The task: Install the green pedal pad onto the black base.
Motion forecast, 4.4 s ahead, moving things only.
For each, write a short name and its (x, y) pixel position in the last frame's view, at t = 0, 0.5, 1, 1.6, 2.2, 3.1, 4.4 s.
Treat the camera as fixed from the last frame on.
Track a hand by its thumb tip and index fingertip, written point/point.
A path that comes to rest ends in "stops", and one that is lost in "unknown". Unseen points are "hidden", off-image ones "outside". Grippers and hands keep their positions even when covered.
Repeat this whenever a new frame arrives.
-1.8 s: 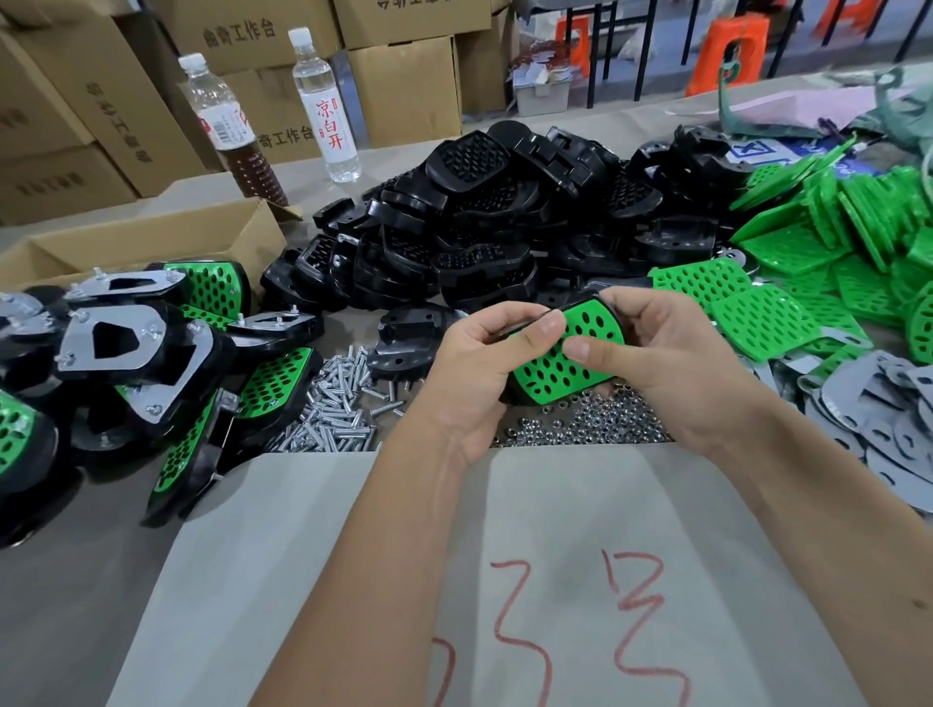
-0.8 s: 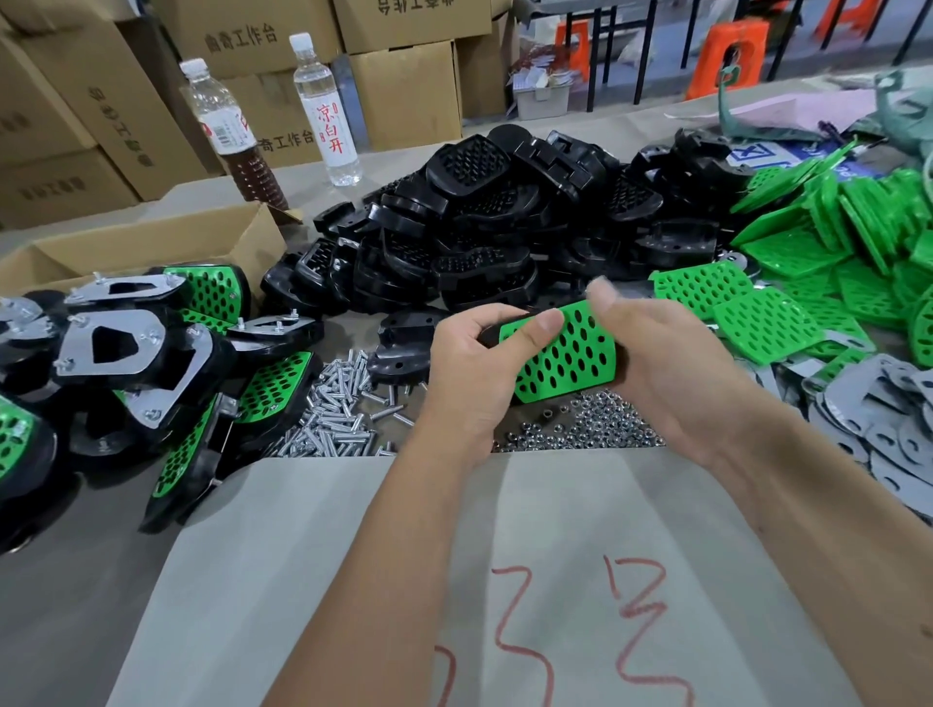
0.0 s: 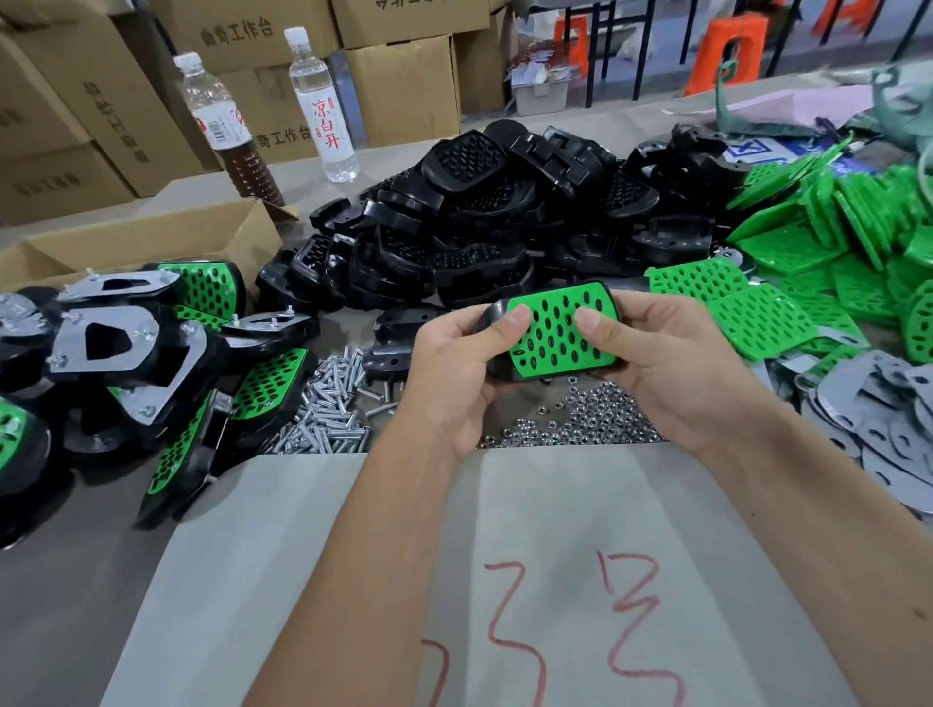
green perforated pedal pad: (561, 331) (541, 350) (551, 334) (564, 352) (572, 345) (583, 342) (568, 363)
black pedal base: (551, 332) (532, 346) (539, 328) (551, 340) (557, 332) (570, 329) (553, 352)
left hand: (527, 321)/(535, 320) (519, 314)/(522, 323) (506, 309)/(515, 304) (533, 308)/(539, 303) (537, 309)/(539, 293) (552, 310)/(549, 287) (545, 305)/(547, 314)
right hand: (581, 316)/(559, 306) (557, 355)/(546, 336) (561, 341)/(560, 322) (571, 322)/(536, 336) (599, 294)/(543, 321) (575, 326)/(576, 328) (561, 332)/(548, 346)

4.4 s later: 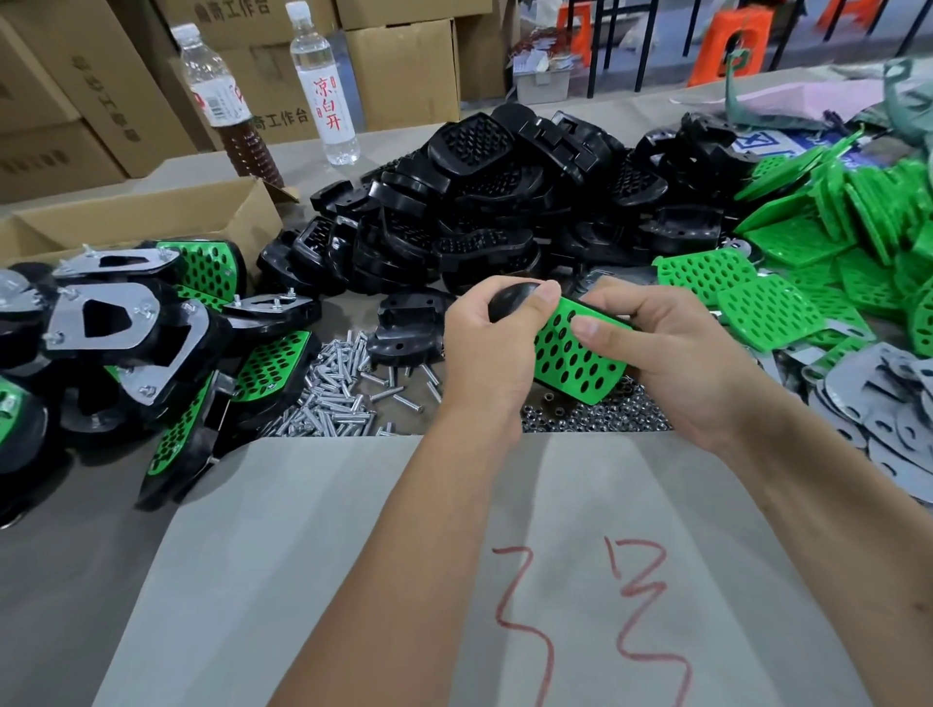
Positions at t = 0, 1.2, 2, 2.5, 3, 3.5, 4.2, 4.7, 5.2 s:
green perforated pedal pad: (577, 350) (576, 313) (557, 286) (546, 301) (533, 318) (427, 290) (384, 285) (505, 364) (513, 374)
black pedal base: (563, 338) (566, 302) (555, 272) (540, 285) (527, 304) (420, 277) (382, 279) (503, 350) (508, 360)
left hand: (554, 291)/(557, 299) (546, 279)/(540, 302) (530, 285)/(530, 312) (498, 280)/(515, 275) (500, 277)/(520, 289) (394, 246)/(412, 255) (335, 234)/(368, 247) (479, 293)/(488, 333) (486, 294)/(474, 346)
right hand: (571, 318)/(557, 332) (588, 315)/(565, 288) (589, 318)/(566, 270) (576, 334)/(558, 287) (569, 348)/(543, 295) (522, 344)/(516, 340) (456, 334)/(459, 322) (545, 310)/(552, 297) (538, 324)/(538, 324)

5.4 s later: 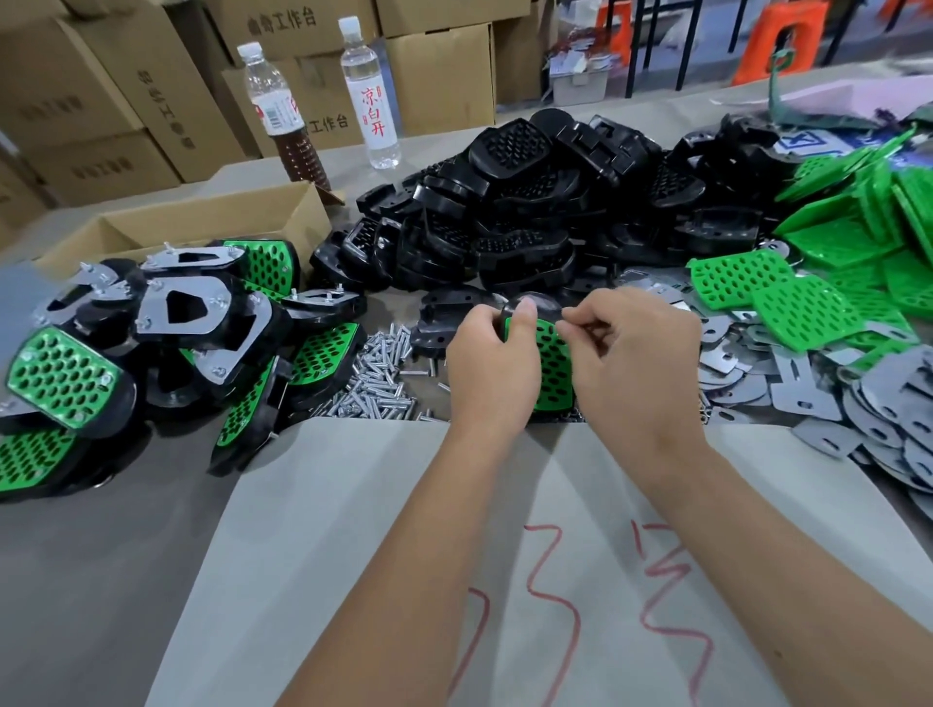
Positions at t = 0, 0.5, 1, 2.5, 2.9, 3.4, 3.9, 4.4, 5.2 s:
green perforated pedal pad: (551, 366) (560, 364) (548, 353) (565, 321) (589, 325) (588, 324) (565, 298) (465, 295) (525, 314)
black pedal base: (547, 356) (554, 349) (543, 340) (559, 308) (579, 308) (578, 308) (555, 285) (456, 286) (517, 299)
silver screw: (557, 324) (562, 318) (562, 308) (572, 277) (569, 272) (566, 265) (563, 258) (463, 257) (524, 274)
silver screw: hidden hidden hidden (567, 307) (582, 294) (580, 303) hidden hidden hidden
left hand: (521, 294)/(510, 342) (531, 304)/(518, 335) (519, 300)/(517, 325) (559, 323)/(550, 284) (577, 337)/(584, 275) (577, 334)/(571, 267) (545, 298)/(527, 256) (425, 277)/(425, 276) (498, 282)/(494, 279)
right hand: (570, 322)/(572, 331) (575, 318)/(577, 325) (586, 303)/(576, 283) (584, 293)/(582, 297) (595, 279)/(598, 291) (590, 298)/(594, 309) (612, 254)/(622, 280) (521, 363)/(524, 361) (563, 341)/(558, 352)

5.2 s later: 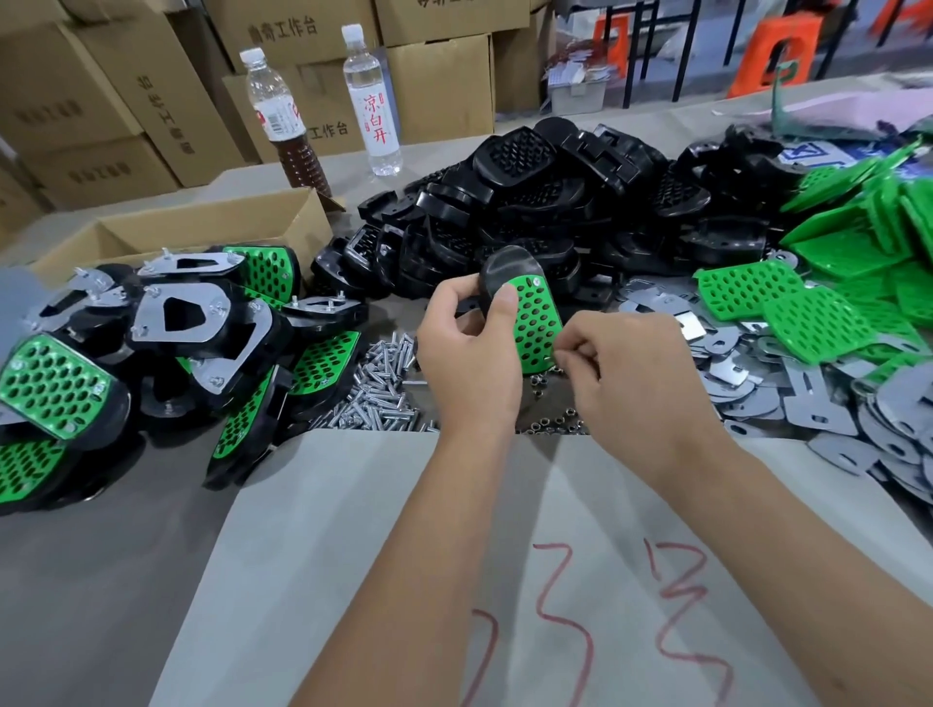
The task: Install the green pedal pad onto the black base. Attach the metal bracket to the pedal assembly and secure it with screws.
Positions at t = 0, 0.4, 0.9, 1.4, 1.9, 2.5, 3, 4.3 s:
green perforated pedal pad: (532, 324) (537, 330) (538, 329) (559, 330) (548, 306) (565, 313) hidden hidden
black pedal base: (523, 309) (530, 316) (529, 316) (551, 316) (539, 296) (556, 307) (595, 313) (778, 339)
silver screw: (531, 283) (537, 292) (534, 289) (570, 291) (544, 263) (542, 274) (571, 282) (748, 301)
silver screw: hidden hidden hidden hidden hidden hidden (604, 287) (805, 297)
silver screw: (554, 354) (553, 357) (551, 360) hidden hidden hidden hidden (801, 378)
left hand: (504, 291)/(500, 288) (506, 298)/(500, 301) (513, 292)/(506, 299) (539, 292)/(532, 296) (507, 286)/(504, 291) (531, 296)/(551, 308) (596, 313)/(590, 305) (779, 338)/(791, 321)
right hand: (571, 352)/(566, 363) (573, 359)/(565, 363) (570, 368)/(557, 375) (595, 369)/(584, 383) (555, 331)/(601, 325) (579, 335)/(608, 319) (654, 367)/(641, 334) outside

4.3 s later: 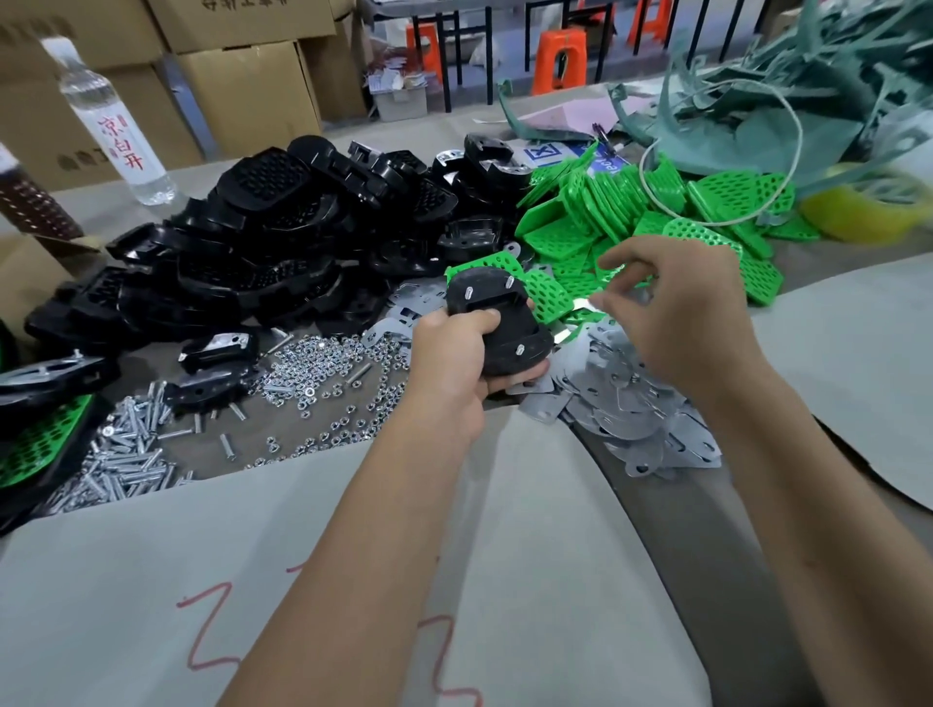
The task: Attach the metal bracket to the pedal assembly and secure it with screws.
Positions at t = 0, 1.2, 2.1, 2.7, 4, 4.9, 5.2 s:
black pedal base: (499, 321) (361, 345) (349, 342) (347, 343) (351, 337) (350, 324) (348, 329)
silver screw: (469, 293) (329, 318) (325, 320) stops
silver screw: (509, 283) (374, 310) (365, 309) (361, 309) (359, 299) stops
silver screw: (520, 350) (378, 384) hidden hidden (384, 381) (377, 374) (376, 381)
curved metal bracket: hidden (399, 317) (364, 344) (368, 342) (375, 331) stops
left hand: (496, 320)/(507, 304) (359, 344)/(372, 323) (353, 346)/(363, 318) (352, 340)/(358, 319) (371, 354)/(364, 327) (327, 328)/(343, 324) (331, 328)/(334, 332)
right hand: (593, 297)/(605, 268) (389, 288)/(391, 272) (362, 325)/(374, 308) (364, 320)/(399, 331) (379, 323)/(387, 348) (382, 320)/(373, 323) (375, 325)/(373, 330)

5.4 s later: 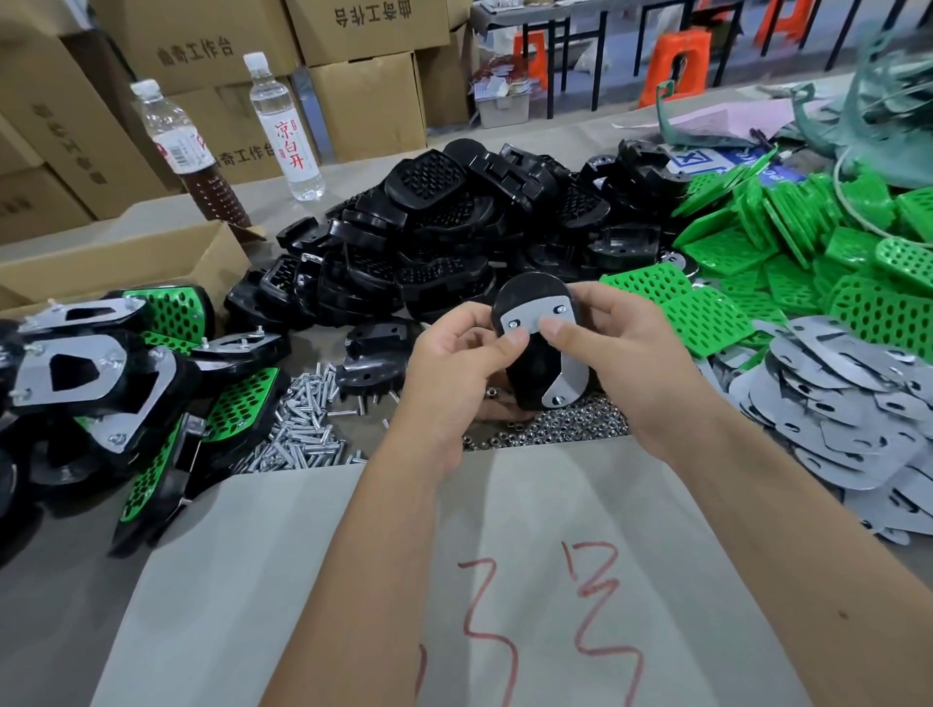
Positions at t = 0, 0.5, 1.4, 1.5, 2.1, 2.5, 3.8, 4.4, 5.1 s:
black pedal base: (541, 340) (540, 332) (697, 273) (695, 273) (548, 312) (544, 320) (551, 307) (526, 315) (511, 331)
silver screw: (515, 324) (509, 319) (687, 237) (685, 236) (520, 297) (520, 296) (529, 276) (499, 297) (482, 313)
silver screw: (560, 309) (558, 308) (731, 246) (731, 244) (565, 286) (564, 288) (574, 277) (544, 286) (528, 305)
silver screw: (560, 399) (550, 393) (677, 314) (674, 316) (557, 371) (551, 377) (542, 359) (538, 370) (534, 383)
curved metal bracket: (561, 346) (560, 342) (715, 270) (713, 270) (562, 318) (559, 323) (567, 307) (550, 318) (536, 332)
curved metal bracket: hidden hidden hidden hidden (428, 334) (459, 366) (490, 343) (507, 347) (496, 355)
left hand: (523, 335)/(526, 332) (519, 332)/(521, 322) (613, 366)/(604, 316) (581, 358)/(575, 330) (398, 308)/(404, 329) (409, 308)/(420, 334) (484, 332)/(466, 322) (498, 326)/(489, 320) (489, 338)/(470, 336)
right hand: (542, 322)/(533, 305) (543, 330)/(554, 319) (712, 258)/(717, 258) (710, 259)/(717, 258) (554, 301)/(557, 288) (553, 299)/(557, 307) (550, 343)/(563, 293) (531, 354)/(535, 294) (534, 361)/(516, 313)

